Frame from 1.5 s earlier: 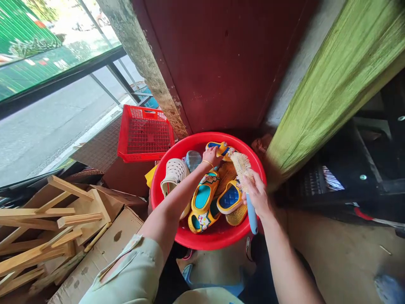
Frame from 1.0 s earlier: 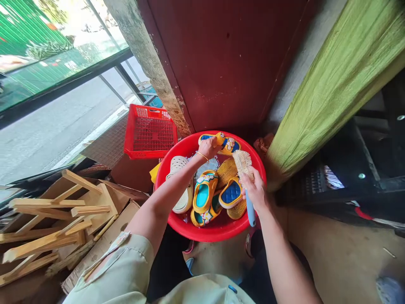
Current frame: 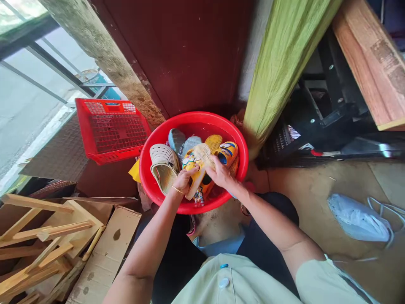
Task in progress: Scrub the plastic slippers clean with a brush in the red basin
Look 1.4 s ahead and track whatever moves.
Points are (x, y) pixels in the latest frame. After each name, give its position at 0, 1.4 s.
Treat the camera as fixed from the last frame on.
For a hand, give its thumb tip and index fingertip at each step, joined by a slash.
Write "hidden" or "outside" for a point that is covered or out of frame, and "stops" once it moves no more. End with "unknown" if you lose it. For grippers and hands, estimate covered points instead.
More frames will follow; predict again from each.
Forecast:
yellow slipper with dark blue insole: (196, 174) (185, 167)
left hand: (198, 166)/(199, 165) (182, 162)/(186, 162)

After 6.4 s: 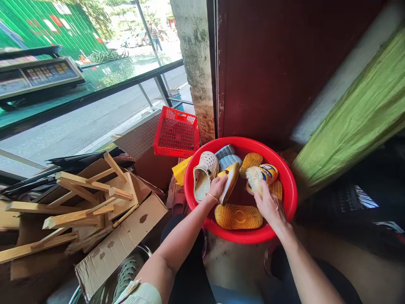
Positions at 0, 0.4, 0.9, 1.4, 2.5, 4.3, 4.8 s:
scrub brush with blue handle: (258, 183) (249, 189) (255, 190) (260, 185) (255, 187) (252, 201) (281, 198)
yellow slipper with dark blue insole: (236, 189) (234, 189) (237, 211) stops
yellow slipper with turquoise insole: (239, 217) (239, 217) (250, 218) (243, 203) (230, 180) (225, 175) (239, 186)
right hand: (256, 192)/(261, 180) (249, 196)/(251, 185) (254, 196)/(257, 184) (258, 190)/(262, 180) (251, 192)/(256, 179) (250, 215)/(255, 197) (277, 200)/(282, 188)

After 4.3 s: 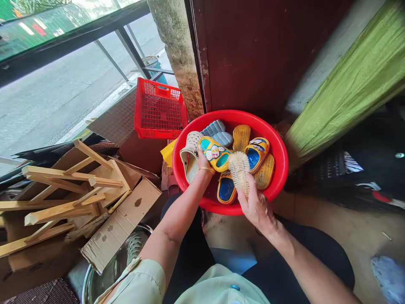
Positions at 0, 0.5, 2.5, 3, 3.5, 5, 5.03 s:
scrub brush with blue handle: (242, 177) (272, 172) (258, 176) (243, 164) (233, 167) (245, 181) (242, 183)
yellow slipper with turquoise insole: (215, 154) (231, 163) (223, 156) (227, 183) (223, 181) (227, 171) (226, 171)
left hand: (201, 148)/(210, 145) (224, 149)/(225, 147) (214, 142)/(222, 144) (223, 163)/(229, 163) (222, 168)/(220, 158) (230, 178)/(219, 157) (229, 179)/(220, 158)
right hand: (240, 191)/(245, 173) (267, 174)/(273, 161) (255, 179)/(260, 167) (239, 171)/(243, 160) (241, 181)/(240, 166) (245, 193)/(247, 179) (245, 193)/(247, 179)

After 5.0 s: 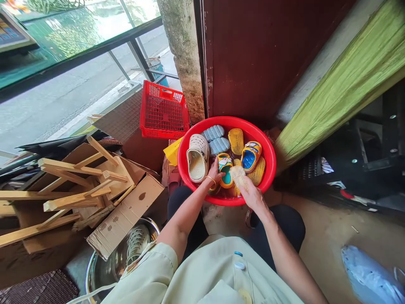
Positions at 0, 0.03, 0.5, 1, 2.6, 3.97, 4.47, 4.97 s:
scrub brush with blue handle: (240, 178) (237, 180) (232, 176) (265, 185) (263, 174) (235, 168) (229, 175) (243, 162)
yellow slipper with dark blue insole: (218, 184) (218, 184) (218, 184) (218, 184) (247, 165) (225, 165) stops
yellow slipper with turquoise insole: (225, 170) (224, 170) (223, 169) (225, 170) (212, 168) stops
left hand: (227, 176)/(219, 157) (227, 176)/(219, 158) (227, 166)/(218, 159) (226, 174)/(220, 160) (239, 178)/(238, 169) (222, 174)/(220, 164) unknown
right hand: (239, 188)/(241, 176) (239, 188)/(241, 176) (227, 173)/(228, 167) (260, 182)/(264, 174) (259, 175)/(266, 168) (234, 178)/(235, 167) (229, 184)/(234, 171) (240, 170)/(246, 161)

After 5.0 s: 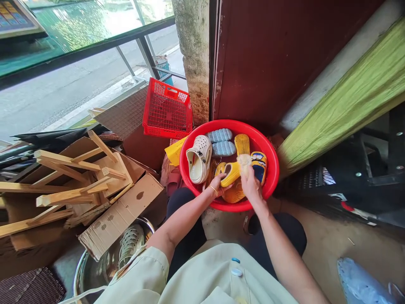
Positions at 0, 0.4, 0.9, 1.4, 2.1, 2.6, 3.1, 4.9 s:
scrub brush with blue handle: (246, 168) (243, 182) (237, 177) (238, 188) (241, 176) (245, 170) (250, 165) (247, 161)
yellow slipper with dark blue insole: (228, 171) (229, 172) (229, 172) (230, 173) (233, 183) (230, 180) stops
yellow slipper with turquoise insole: (219, 171) (219, 171) (219, 171) (219, 171) (219, 171) (220, 178) (208, 156) (208, 156)
right hand: (242, 176)/(248, 167) (243, 192)/(246, 181) (234, 174)/(235, 172) (241, 196)/(240, 184) (241, 182)/(242, 172) unknown

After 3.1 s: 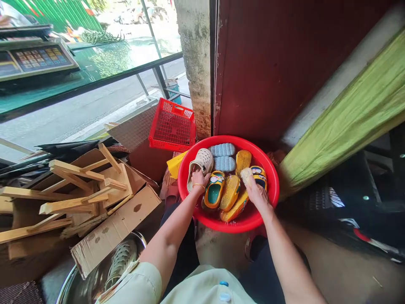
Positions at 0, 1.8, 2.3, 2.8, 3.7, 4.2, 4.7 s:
scrub brush with blue handle: (249, 181) (245, 176) (227, 182) (253, 175) (243, 183) (231, 188) (229, 190)
white perforated clog: (201, 168) hidden hidden (229, 185) (228, 185) stops
right hand: (247, 185)/(251, 175) (244, 183)/(249, 173) (226, 191)/(232, 177) (249, 177)/(254, 170) (243, 189)/(244, 177) (238, 193)/(234, 183) (236, 193)/(233, 182)

